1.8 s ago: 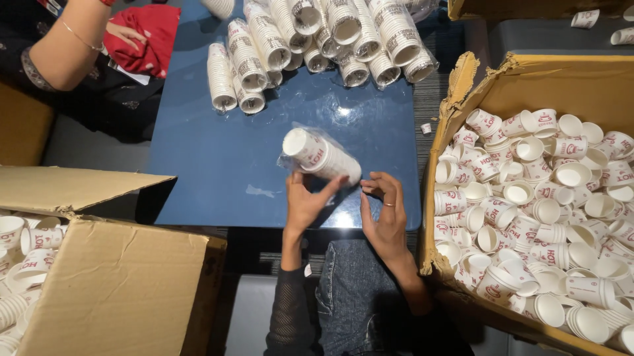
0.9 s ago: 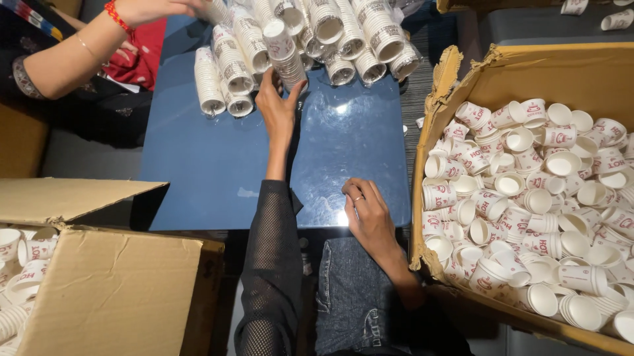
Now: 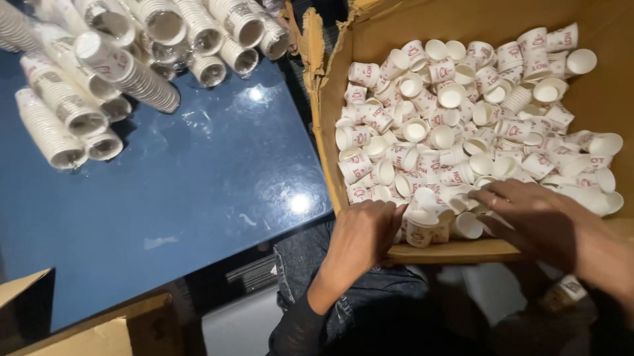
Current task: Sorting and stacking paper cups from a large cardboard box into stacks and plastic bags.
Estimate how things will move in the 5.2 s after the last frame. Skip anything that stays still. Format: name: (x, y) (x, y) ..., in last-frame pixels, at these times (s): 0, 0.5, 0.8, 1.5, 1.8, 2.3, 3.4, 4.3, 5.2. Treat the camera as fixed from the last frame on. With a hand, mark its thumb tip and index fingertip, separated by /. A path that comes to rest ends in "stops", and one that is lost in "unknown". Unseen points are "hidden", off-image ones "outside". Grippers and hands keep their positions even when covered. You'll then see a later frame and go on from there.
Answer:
stack of white paper cups: hidden hidden hidden (399, 171) (392, 187) (262, 192) (254, 199) stops
few nested white paper cups: hidden hidden hidden hidden hidden (373, 175) (390, 154) (389, 140) hidden
left hand: (402, 213)/(386, 220) (395, 204)/(381, 216) (390, 205)/(376, 208) (393, 202)/(363, 159) (400, 205)/(376, 172) (280, 194)/(248, 189) (278, 195)/(232, 182) (279, 195)/(228, 181) (284, 197)/(224, 181)
right hand: (495, 221)/(482, 194) (400, 172)/(395, 139) (395, 180)/(383, 158) (405, 183)/(390, 158) (403, 189)/(385, 171) (393, 200)/(365, 178) (396, 173)/(396, 159) (407, 159)/(408, 146) (399, 161)/(371, 144)

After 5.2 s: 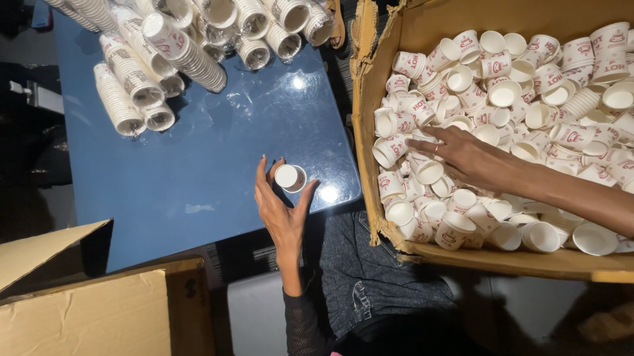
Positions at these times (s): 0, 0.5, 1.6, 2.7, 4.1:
stack of white paper cups: (290, 178) (285, 184) (300, 169) (311, 165) (313, 161)
white paper cup with red print: hidden (413, 163) (297, 166) hidden hidden
left hand: (317, 180)/(263, 158) (378, 226)/(351, 209) (313, 173)/(291, 154) (330, 177)/(301, 138) (333, 171)/(313, 146)
right hand: (438, 160)/(411, 140) (445, 167)/(437, 154) (398, 188)/(390, 183) (344, 160)/(325, 135) (403, 190)/(384, 163)

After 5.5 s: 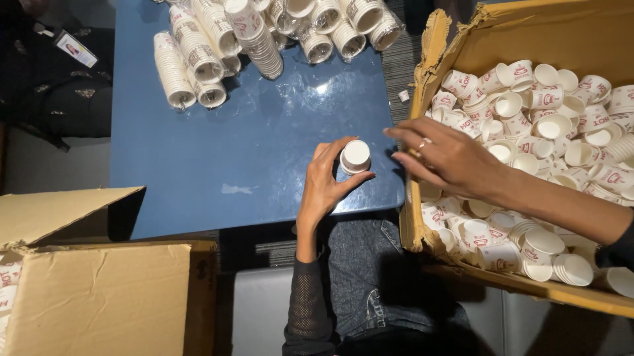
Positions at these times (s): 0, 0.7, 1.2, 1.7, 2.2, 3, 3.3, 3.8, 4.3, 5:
white paper cup with red print: hidden hidden hidden hidden hidden hidden hidden hidden (494, 108) (356, 152)
right hand: (399, 161)/(391, 137) (447, 183)/(442, 156) (447, 185)/(438, 158) (444, 187)/(438, 161) (449, 187)/(440, 159) (452, 186)/(440, 160) (450, 185)/(439, 158) (452, 188)/(440, 160) (482, 135)/(490, 101) (369, 170)/(353, 138)

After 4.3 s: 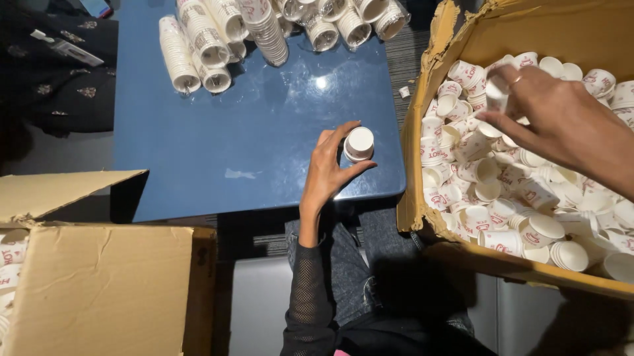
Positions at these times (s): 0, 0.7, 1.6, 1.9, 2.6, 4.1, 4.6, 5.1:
white paper cup with red print: (497, 94) (359, 138) hidden hidden hidden hidden hidden hidden
few nested white paper cups: hidden hidden hidden (453, 153) (465, 105) hidden hidden hidden
few nested white paper cups: hidden hidden hidden hidden hidden (453, 103) (362, 137) hidden
right hand: (485, 121)/(493, 87) (372, 156)/(357, 124) (436, 185)/(424, 161) (450, 168)/(454, 144) (470, 124)/(479, 82) (459, 124)/(450, 91) (376, 152)/(364, 130) (466, 159)/(486, 165)

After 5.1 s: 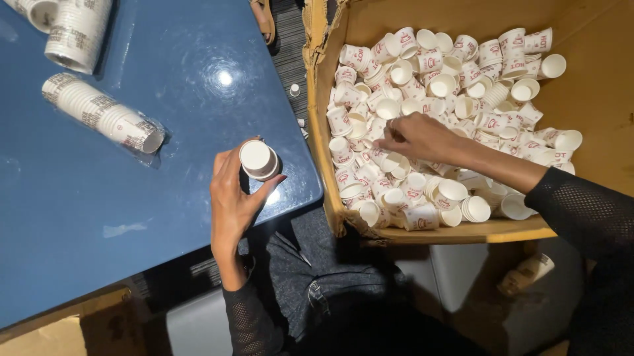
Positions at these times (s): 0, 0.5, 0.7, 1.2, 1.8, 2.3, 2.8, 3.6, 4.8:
stack of white paper cups: (260, 160) (257, 159) (260, 160) (267, 162) (262, 165) (263, 165) (255, 164) (248, 166) (232, 165)
few nested white paper cups: hidden (386, 137) (386, 122) (369, 113) (258, 158) hidden hidden hidden hidden
left hand: (284, 177)/(258, 140) (285, 175)/(258, 140) (286, 175)/(259, 143) (289, 178)/(259, 144) (281, 180)/(258, 148) (287, 183)/(258, 152) (284, 181)/(261, 149) (282, 177)/(263, 149) (386, 195)/(398, 185)
right hand: (377, 145)/(397, 146) (387, 149)/(379, 123) (389, 136)/(386, 104) (372, 121)/(379, 87) (265, 184)/(243, 151) (372, 74)/(372, 58) (498, 67)/(516, 63) (412, 164)/(421, 149) (417, 145)/(425, 116)

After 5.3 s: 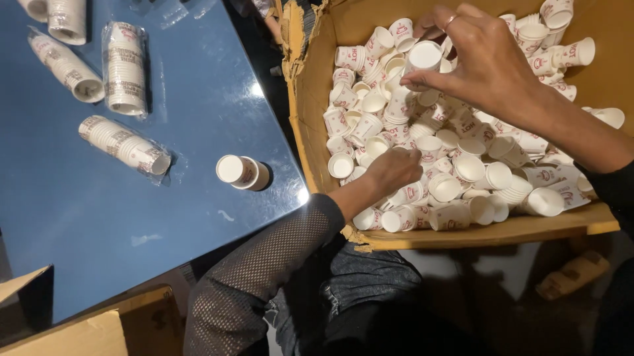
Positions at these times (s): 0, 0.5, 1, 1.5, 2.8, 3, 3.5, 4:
stack of white paper cups: (243, 172) (243, 172) (249, 173) (256, 175) (249, 169) stops
few nested white paper cups: (423, 64) (431, 55) (410, 95) (275, 156) hidden hidden hidden hidden
few nested white paper cups: hidden hidden hidden hidden (411, 148) (403, 131) (420, 74) (422, 61)
white paper cup with red print: hidden hidden hidden hidden hidden hidden (365, 139) (202, 173)
left hand: (401, 175)/(410, 171) (420, 158)/(423, 151) (250, 184)/(209, 157) (251, 183)/(222, 161) (358, 161)/(357, 147) (361, 169)/(355, 139) (367, 160)/(354, 123) (228, 186)/(171, 150)
right hand: (409, 80)/(432, 30) (417, 74)/(441, 34) (402, 104)/(408, 67) (287, 169)/(273, 136) (404, 156)/(418, 140) (405, 147)/(412, 124) (417, 94)/(430, 49) (426, 76)/(432, 41)

